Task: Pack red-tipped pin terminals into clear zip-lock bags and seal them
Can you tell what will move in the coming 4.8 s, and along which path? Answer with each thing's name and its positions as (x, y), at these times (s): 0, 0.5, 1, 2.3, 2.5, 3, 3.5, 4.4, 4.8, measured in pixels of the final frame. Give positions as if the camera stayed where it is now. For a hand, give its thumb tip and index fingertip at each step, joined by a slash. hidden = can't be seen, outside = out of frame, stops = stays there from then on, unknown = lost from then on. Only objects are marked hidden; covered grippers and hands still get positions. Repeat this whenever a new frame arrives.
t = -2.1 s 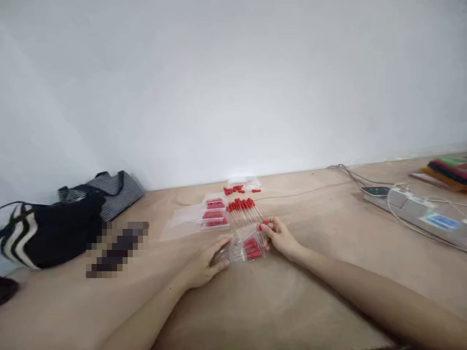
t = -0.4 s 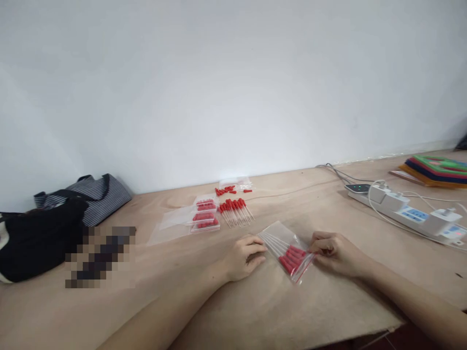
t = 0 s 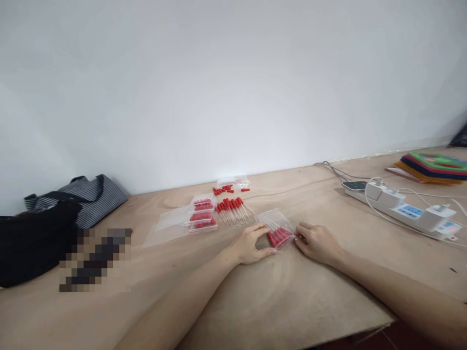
clear zip-lock bag: (276, 229) (268, 218) (265, 216) (266, 215) (265, 215) (263, 214) (261, 215) (261, 216) (265, 216)
left hand: (275, 254)/(272, 231) (262, 234)/(265, 232) (256, 227)/(258, 229) (257, 225)/(259, 226) (258, 224)/(259, 227) (258, 224)/(258, 228) (257, 224)/(258, 227) (259, 225)/(261, 227) (255, 225)/(260, 227)
right hand: (296, 237)/(297, 241) (284, 226)/(282, 231) (279, 223)/(280, 227) (279, 224)/(277, 226) (275, 224)/(273, 224) (268, 225)/(266, 225) (262, 225)/(264, 227) (266, 224)/(266, 227) (276, 222)/(277, 227)

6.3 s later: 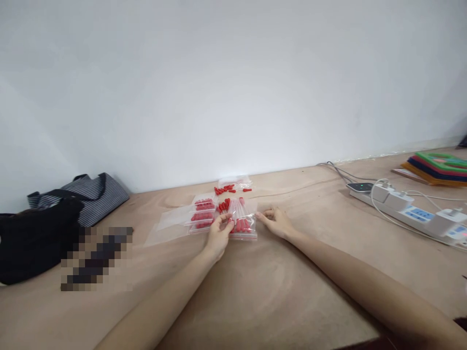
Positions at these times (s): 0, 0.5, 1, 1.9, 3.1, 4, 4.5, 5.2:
clear zip-lock bag: (243, 220) (274, 200) stops
clear zip-lock bag: (168, 227) (168, 227) (175, 223) (233, 266) (223, 251) (220, 250) (216, 255) (215, 253)
left hand: (235, 219)/(232, 216) (201, 225)/(201, 221) (170, 225)/(171, 227) (212, 274)/(211, 281) (239, 262)/(236, 238) (246, 264)/(239, 232) (245, 257)/(238, 234) (236, 252)/(237, 229)
right hand: (258, 215)/(261, 223) (278, 195)/(277, 199) (277, 193)/(282, 189) (244, 212)/(247, 213) (254, 255)/(245, 250) (252, 255)/(242, 251) (252, 255)/(243, 251) (233, 257)/(235, 253)

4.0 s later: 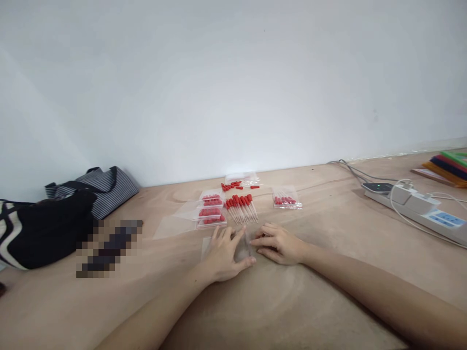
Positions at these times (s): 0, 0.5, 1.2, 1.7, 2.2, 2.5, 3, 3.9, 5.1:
red-tipped pin terminal: hidden hidden hidden hidden hidden hidden hidden (253, 206) (269, 221)
left hand: (254, 261)/(247, 229) (253, 254)/(246, 231) (244, 248)/(244, 225) (245, 246)/(243, 220) (238, 242)/(244, 243) (236, 239)/(242, 246) (234, 237)/(239, 245) (236, 256)/(238, 234) (241, 253)/(242, 232)
right hand: (261, 252)/(250, 248) (260, 252)/(251, 248) (241, 253)/(242, 249) (241, 242)/(246, 246) (239, 245)/(250, 250) (249, 240)/(245, 235) (253, 242)/(252, 248) (262, 270)/(243, 252) (268, 215)/(272, 207)

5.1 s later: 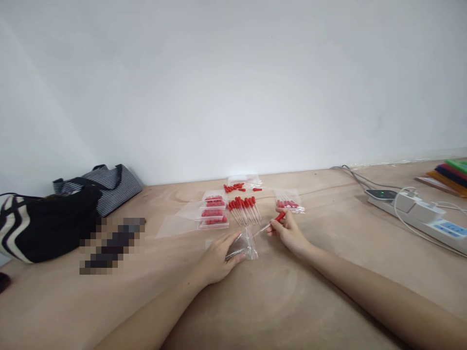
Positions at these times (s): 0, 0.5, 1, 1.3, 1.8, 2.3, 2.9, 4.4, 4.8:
clear zip-lock bag: (233, 246) (243, 246) (247, 248) stops
red-tipped pin terminal: (271, 224) (247, 250) stops
red-tipped pin terminal: hidden hidden hidden (256, 207) (254, 206) (278, 216) (256, 240) (245, 246) (245, 246)
left hand: (243, 255)/(244, 234) (250, 257)/(250, 234) (239, 260)/(244, 243) (239, 260)/(244, 243) (239, 261)/(245, 245) (239, 260)/(244, 245) stops
right hand: (270, 218)/(274, 210) (256, 251)/(258, 244) (261, 239)/(258, 239) (257, 206)/(258, 205) (248, 208)/(254, 206) (272, 213)/(280, 197) (262, 240)/(264, 236) unknown

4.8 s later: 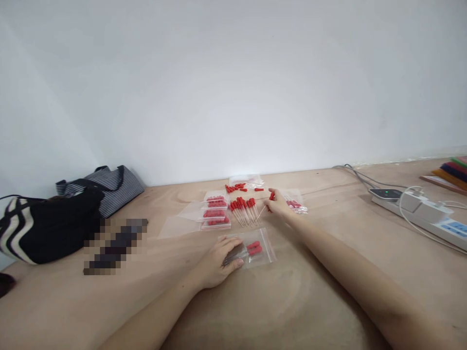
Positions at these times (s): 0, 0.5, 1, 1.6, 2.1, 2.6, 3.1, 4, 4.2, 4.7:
red-tipped pin terminal: (267, 204) (283, 225) (262, 233) (251, 245) hidden hidden hidden hidden hidden hidden
red-tipped pin terminal: hidden hidden hidden hidden (254, 208) (267, 213) (282, 220) (253, 235) (250, 241) hidden
right hand: (264, 203)/(267, 191) (285, 216)/(287, 209) (265, 230)/(269, 228) (257, 238)/(260, 243) (253, 207)/(256, 206) unknown

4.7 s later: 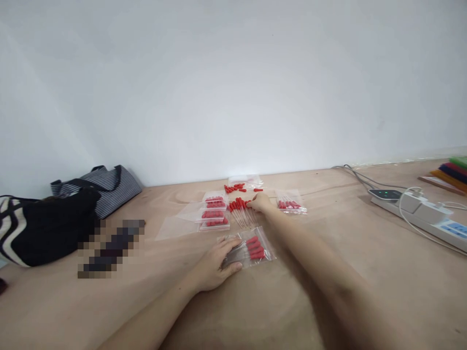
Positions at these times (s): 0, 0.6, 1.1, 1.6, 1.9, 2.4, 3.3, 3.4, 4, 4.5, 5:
clear zip-lock bag: (247, 248) (249, 249) (249, 248) (248, 248) (247, 248) (249, 249) (286, 236) (277, 230) (269, 221) (269, 218) (267, 217)
red-tipped pin terminal: (250, 210) (273, 210) (275, 221) (259, 230) (251, 236) (248, 240) hidden hidden hidden hidden hidden
left hand: (240, 265)/(244, 242) (240, 264)/(244, 242) (241, 264)/(245, 245) (239, 263)/(242, 238) (239, 263)/(243, 238) (241, 267)/(246, 242) (284, 253)/(286, 241) (282, 263)/(285, 246) (267, 236)/(269, 231) (262, 232)/(262, 235) (263, 229)/(265, 231)
right hand: (248, 206)/(251, 206) (273, 201)/(274, 198) (278, 217)/(283, 214) (262, 230)/(265, 227) (257, 236)/(258, 234) (265, 233)/(263, 231) (312, 244)/(308, 248) (302, 240)/(299, 244) (286, 231)/(285, 233) (279, 229)/(279, 231) (271, 228)/(273, 230)

